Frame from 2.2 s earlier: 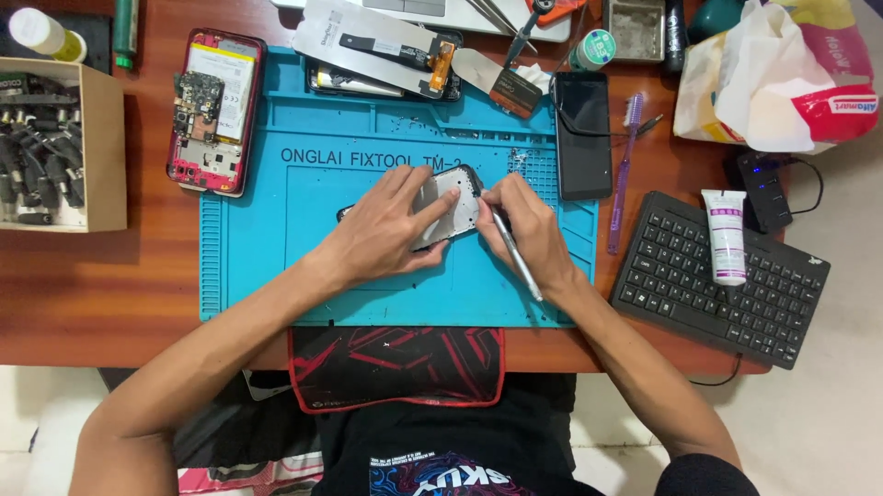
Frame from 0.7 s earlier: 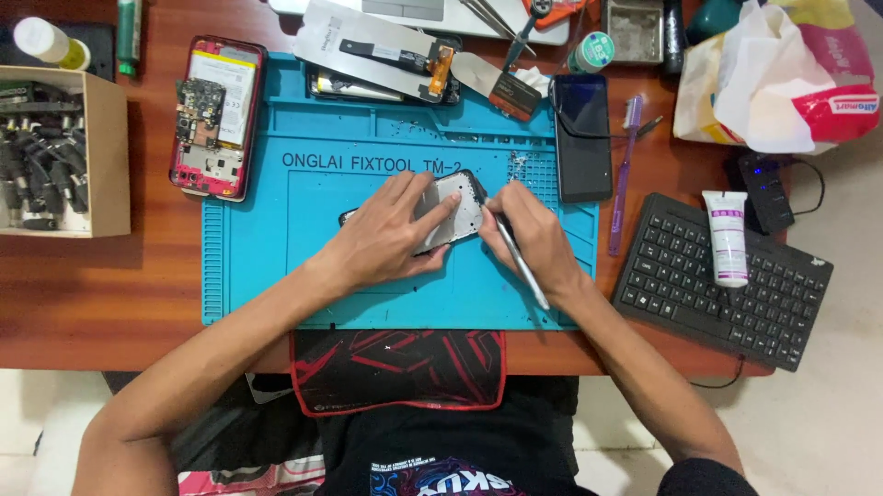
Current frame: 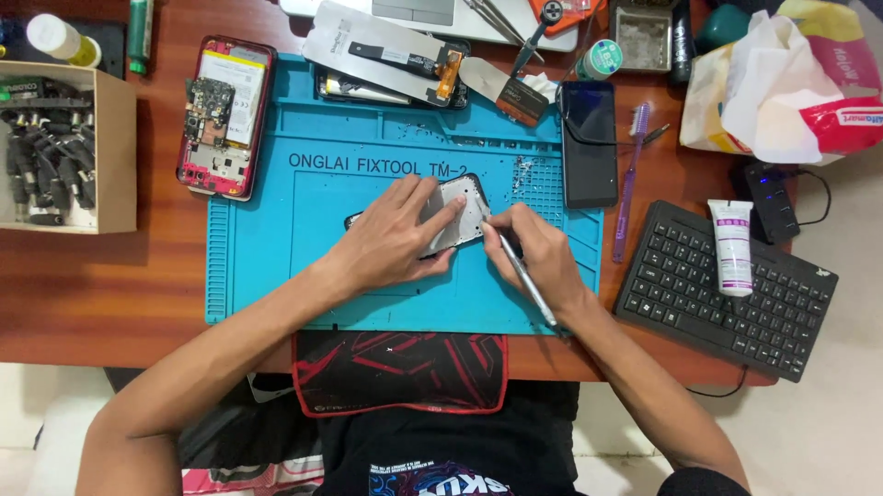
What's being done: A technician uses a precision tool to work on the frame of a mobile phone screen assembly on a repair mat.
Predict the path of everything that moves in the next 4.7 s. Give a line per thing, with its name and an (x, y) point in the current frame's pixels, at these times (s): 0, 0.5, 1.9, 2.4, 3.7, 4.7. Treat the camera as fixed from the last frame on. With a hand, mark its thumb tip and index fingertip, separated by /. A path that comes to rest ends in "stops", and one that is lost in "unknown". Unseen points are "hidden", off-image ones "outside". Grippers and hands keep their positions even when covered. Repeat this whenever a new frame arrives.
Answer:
silver precision knife: (526, 277) (522, 281) (514, 265) (514, 263) (523, 263) (522, 267)

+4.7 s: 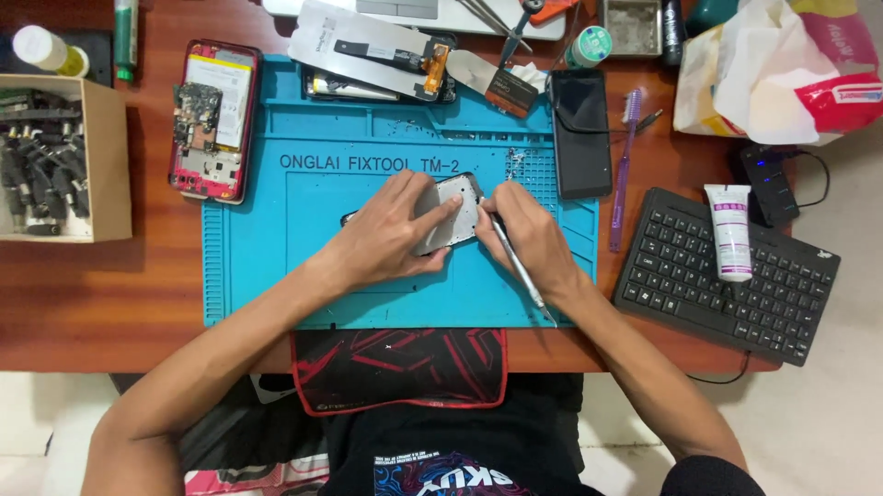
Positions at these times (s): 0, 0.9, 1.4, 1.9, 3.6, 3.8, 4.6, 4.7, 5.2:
silver precision knife: (516, 260) (511, 260) (518, 258) (519, 254) (533, 236) (544, 239) (534, 259) stops
right hand: (478, 208)/(486, 212) (477, 208)/(482, 212) (482, 210)/(488, 213) (479, 210)/(485, 211) (491, 195)/(495, 195) (500, 199)/(505, 201) (493, 213)/(498, 216) (491, 214)/(497, 215) (482, 208)/(488, 209)

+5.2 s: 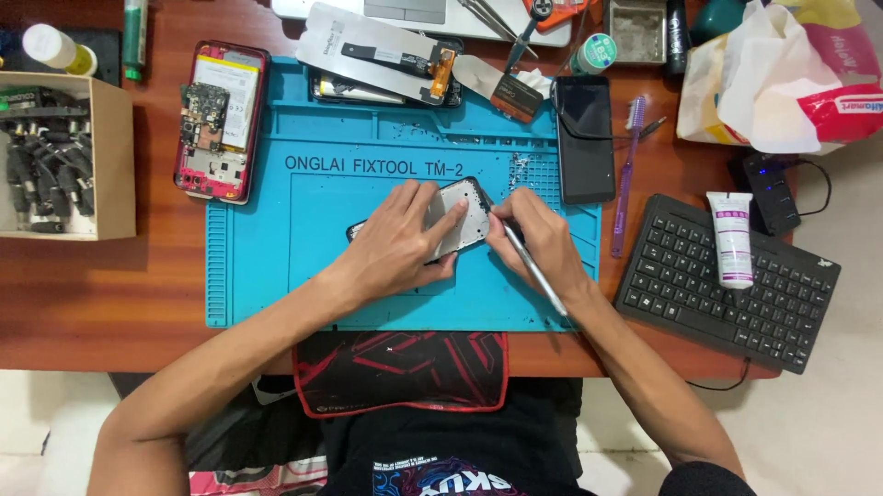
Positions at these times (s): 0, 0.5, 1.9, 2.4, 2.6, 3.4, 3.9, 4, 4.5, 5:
silver precision knife: (531, 266) (523, 272) (513, 257) (528, 272) (517, 258) (528, 268) (528, 264) (528, 260) (531, 268) (523, 263)

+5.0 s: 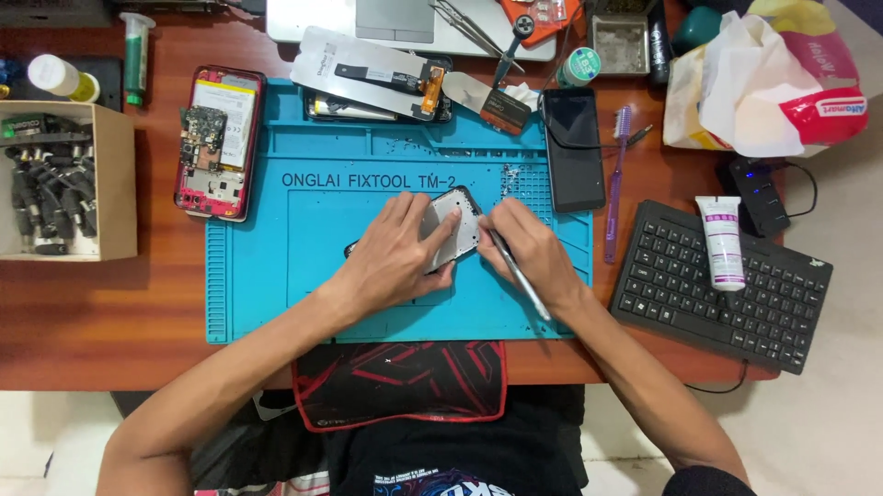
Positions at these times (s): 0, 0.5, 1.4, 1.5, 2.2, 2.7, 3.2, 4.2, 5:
left hand: (449, 264)/(455, 220) (450, 265)/(456, 221) (450, 264)/(458, 221) (450, 264)/(458, 220) (437, 216)/(450, 173) (449, 59)/outside (450, 63)/outside (463, 267)/(441, 197) (457, 261)/(446, 200)

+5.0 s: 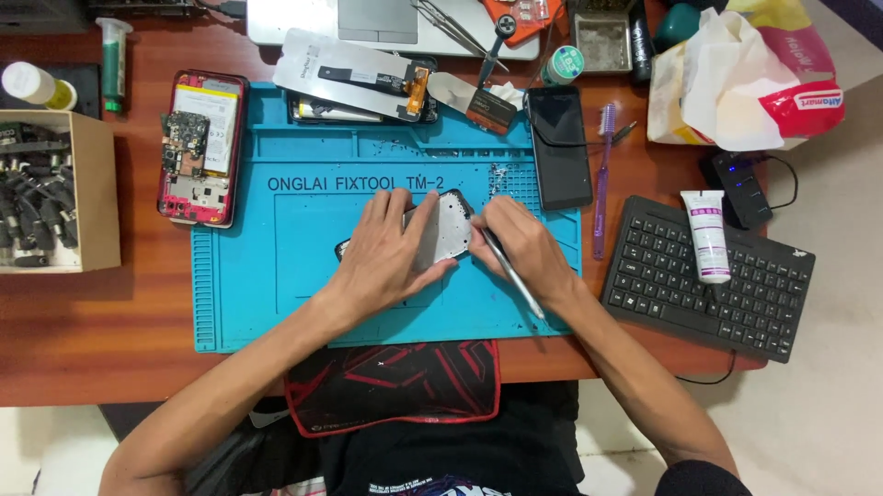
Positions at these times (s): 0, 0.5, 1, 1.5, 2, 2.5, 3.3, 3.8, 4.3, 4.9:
silver precision knife: (510, 273) (516, 276) (513, 273) (512, 265) (519, 266) (513, 271) (514, 271) (518, 259) (512, 266) (517, 240)
right hand: (469, 223)/(474, 230) (469, 221)/(474, 224) (471, 226)/(473, 228) (471, 221)/(472, 223) (470, 226)/(476, 225) (468, 225)/(471, 225) (471, 228)/(477, 229) (469, 218)/(475, 219) (467, 225)/(474, 224) (467, 208)/(480, 205)

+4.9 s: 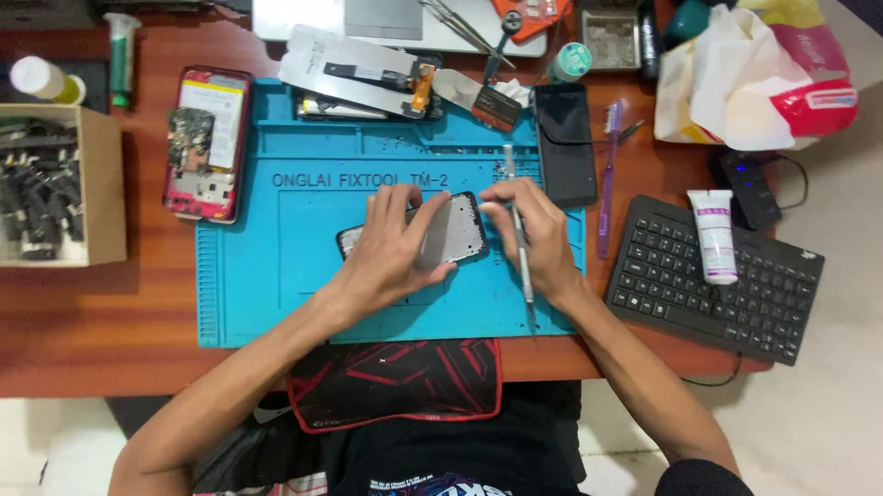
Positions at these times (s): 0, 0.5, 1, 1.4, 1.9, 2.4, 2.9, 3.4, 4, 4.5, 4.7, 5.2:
black phone frame with silver plate: (411, 234) (412, 244) (412, 249) (415, 252) (417, 254) (422, 255) (421, 256) (420, 254) (417, 244) stops
silver precision knife: (520, 240) (502, 252) (494, 264) (494, 263) (505, 253) (522, 249) (510, 264) (504, 263) (526, 250) (509, 257) stops
left hand: (444, 268)/(447, 202) (445, 271)/(454, 208) (447, 280)/(453, 213) (453, 284)/(453, 218) (455, 288)/(451, 218) (455, 290)/(456, 221) (455, 289)/(456, 220) (456, 294)/(455, 226) (451, 270)/(448, 203) stops
right hand: (470, 207)/(482, 204) (476, 208)/(486, 229) (469, 218)/(481, 238) (472, 220)/(484, 232) (489, 209)/(498, 234) (482, 206)/(505, 222) (479, 212)/(494, 237) (479, 217)/(491, 242) (501, 194)/(513, 221) (476, 209)/(498, 230) (478, 208)/(496, 232) (488, 199)/(501, 227)

